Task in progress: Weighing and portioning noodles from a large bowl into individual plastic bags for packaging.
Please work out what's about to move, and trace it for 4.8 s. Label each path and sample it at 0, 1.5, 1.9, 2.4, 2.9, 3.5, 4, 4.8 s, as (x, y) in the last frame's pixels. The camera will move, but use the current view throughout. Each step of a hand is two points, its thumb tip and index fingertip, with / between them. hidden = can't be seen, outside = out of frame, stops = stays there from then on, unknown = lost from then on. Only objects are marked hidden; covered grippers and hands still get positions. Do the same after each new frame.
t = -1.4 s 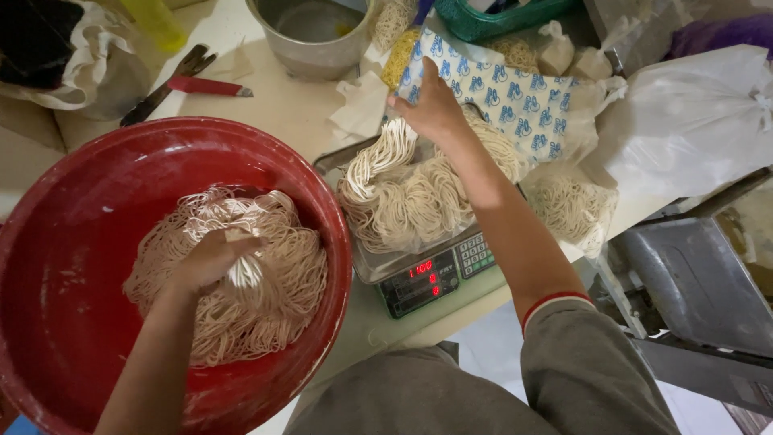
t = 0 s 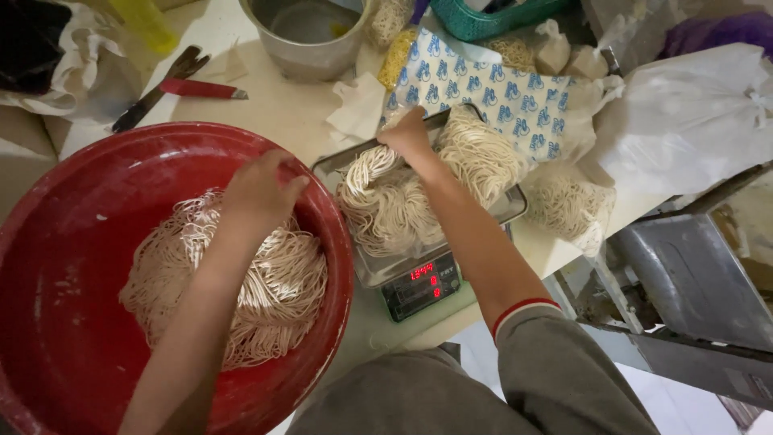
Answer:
long hank of noodles: (368, 169) (376, 165) (390, 155) (398, 154) (383, 178) (383, 178) (383, 178) (372, 171)
small bunch of short noodle pieces: hidden (361, 120) (357, 110) (352, 123) (397, 355) (369, 338) (362, 343) (360, 336)
left hand: (305, 182)/(293, 160) (368, 126)/(368, 137) (361, 115)/(372, 124) (355, 134)/(370, 145) (398, 372)/(387, 380) (360, 342)/(358, 316) (376, 356)/(381, 335) (396, 278)/(416, 258)
right hand: (372, 137)/(418, 112) (391, 157)/(399, 123) (357, 198)/(365, 182) (363, 191)/(355, 181) (404, 183)/(386, 147) (484, 198)/(470, 183) (408, 160)/(396, 159) (398, 161)/(391, 159)

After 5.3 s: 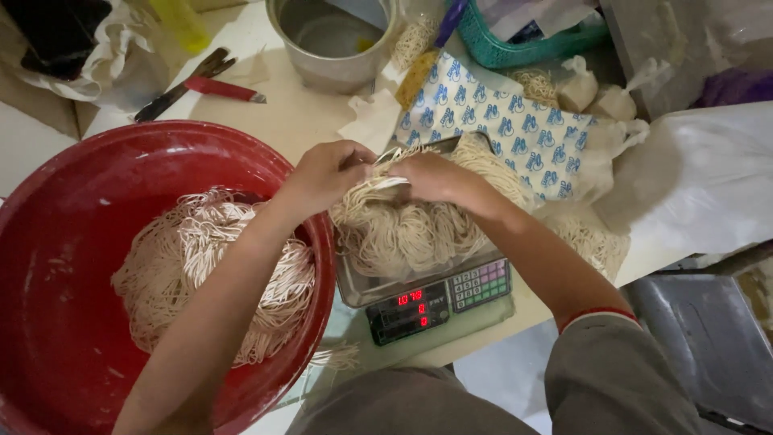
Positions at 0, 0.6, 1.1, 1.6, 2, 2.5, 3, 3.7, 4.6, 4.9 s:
long hank of noodles: (372, 191) (377, 182) (362, 196) (369, 200) (380, 213) (369, 231) (370, 216) (374, 201) (354, 204) (356, 203)
tangled handful of noodle pieces: hidden hidden hidden hidden hidden (387, 181) (371, 135) (326, 310) (345, 352) (346, 350)
left hand: (370, 170)/(375, 159) (370, 155)/(354, 158) (351, 154)/(347, 145) (353, 165)/(356, 158) (370, 217)/(387, 182) (384, 189)/(382, 175) (381, 156)/(390, 128) (326, 330)/(342, 311) (301, 348)/(294, 363) (333, 362)/(335, 348)
right hand: (404, 196)/(394, 184) (404, 179)/(379, 161) (401, 190)/(386, 172) (398, 230)/(397, 231) (391, 238)/(393, 236) (402, 221)/(395, 222) (416, 200)/(396, 187) (430, 205)/(410, 175) (396, 199)/(384, 195) (393, 200)/(383, 192)

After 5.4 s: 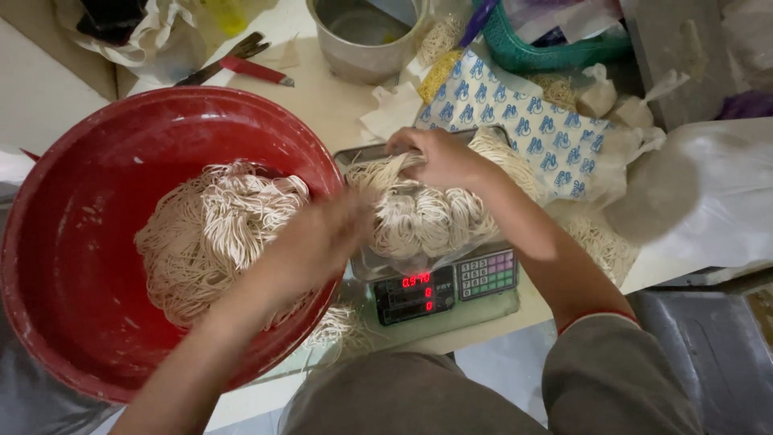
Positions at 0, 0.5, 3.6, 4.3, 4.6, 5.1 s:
small tuft of noodles: (393, 167) (401, 113) hidden hidden hidden hidden
few loose noodle strands: hidden hidden hidden (406, 149) (413, 127) (385, 331)
left hand: (361, 242)/(376, 217) (407, 142)/(407, 138) (325, 327)/(327, 310) (384, 303)/(396, 283) (398, 205)/(388, 154) (378, 358)/(382, 366)
right hand: (406, 182)/(390, 158) (426, 131)/(421, 84) (391, 187)/(394, 184) (412, 135)/(407, 143) (422, 120)/(416, 135) (399, 319)/(393, 319)

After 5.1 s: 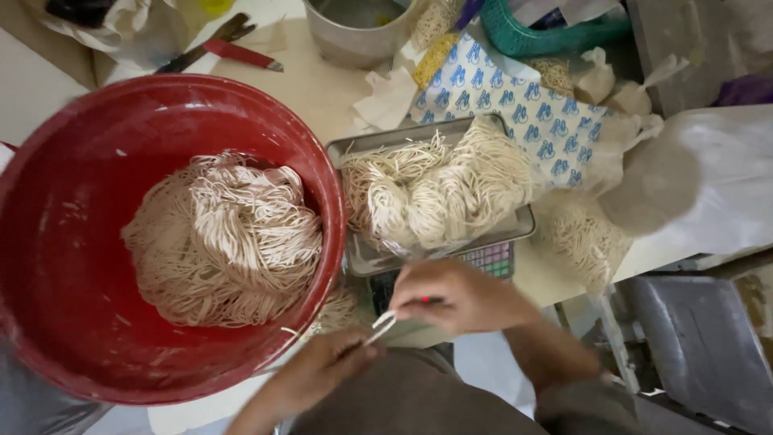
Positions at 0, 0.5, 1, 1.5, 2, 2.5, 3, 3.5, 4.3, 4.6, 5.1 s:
clear plastic bag of noodles: (459, 190) (459, 190) (464, 200) (482, 188) (489, 169) (488, 171) (495, 174) (495, 180) (463, 232) (564, 285) (760, 365)
long hank of noodles: (374, 173) (374, 173) (374, 173) (374, 173) (384, 205) (389, 199) (392, 221) (400, 222) (421, 265) hidden hidden
left hand: (375, 352)/(379, 360) (311, 325)/(312, 335) (324, 299)/(342, 289) (384, 227)/(394, 216) (446, 150)/(433, 157) (368, 231)/(401, 191) (374, 236)/(398, 215) (423, 216)/(402, 190) (457, 233)/(442, 211) (547, 290)/(538, 240) (707, 381)/(687, 333)
right hand: (396, 316)/(390, 316) (390, 343)/(377, 319) (403, 272)/(421, 254) (416, 244)/(412, 238) (423, 242)/(418, 237) (471, 198)/(462, 212) (486, 203)/(475, 217) (474, 212)/(473, 212) (468, 216)/(462, 211) (581, 277)/(571, 265) outside/(767, 318)

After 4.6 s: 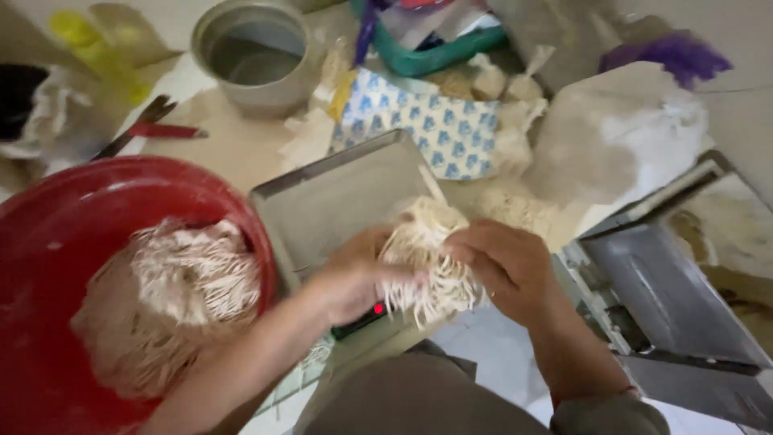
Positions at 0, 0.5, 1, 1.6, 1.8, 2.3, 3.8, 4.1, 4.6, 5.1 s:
clear plastic bag of noodles: (429, 256) (553, 284) (536, 265) (542, 249) (534, 259) (520, 261) (569, 246) (547, 248) (552, 248) (565, 246)
left hand: (429, 266)/(430, 227) (556, 306)/(550, 272) (516, 257)/(509, 228) (517, 231)/(506, 224) (505, 228)/(509, 208) (486, 235)/(490, 250) (567, 236)/(546, 253) (548, 243)/(534, 264) (521, 234)/(507, 261) (537, 243)/(535, 251)
right hand: (450, 247)/(444, 239) (617, 251)/(603, 241) (548, 225)/(533, 225) (561, 211)/(550, 212) (556, 219)/(545, 214) (562, 275)/(560, 280) (576, 250)/(581, 253) (511, 270)/(511, 284) (589, 288)/(576, 280) (614, 259)/(603, 266)

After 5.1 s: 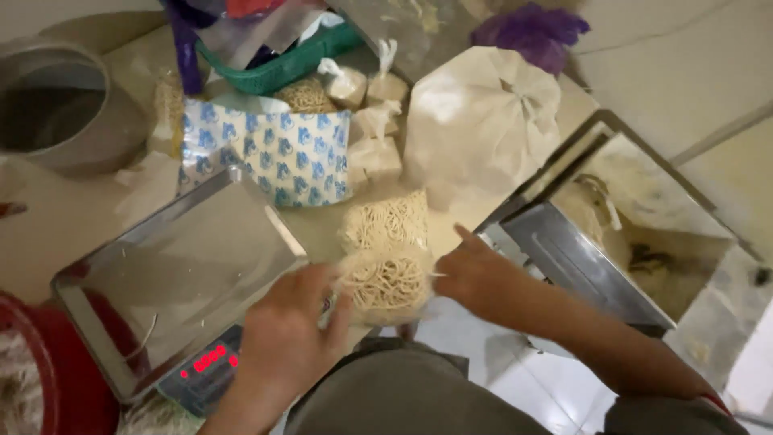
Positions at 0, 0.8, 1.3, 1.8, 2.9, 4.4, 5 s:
left hand: (336, 297)/(334, 307) (377, 335)/(379, 339) (398, 325)/(371, 316) (385, 306)/(373, 336) (392, 314)/(383, 314) (378, 282)/(377, 283) (359, 285)/(348, 288)
right hand: (451, 282)/(441, 292) (471, 294)/(466, 295) (443, 284)/(466, 285) (393, 342)/(392, 301) (395, 303)/(412, 307) (393, 279)/(380, 269) (385, 263)/(384, 272)

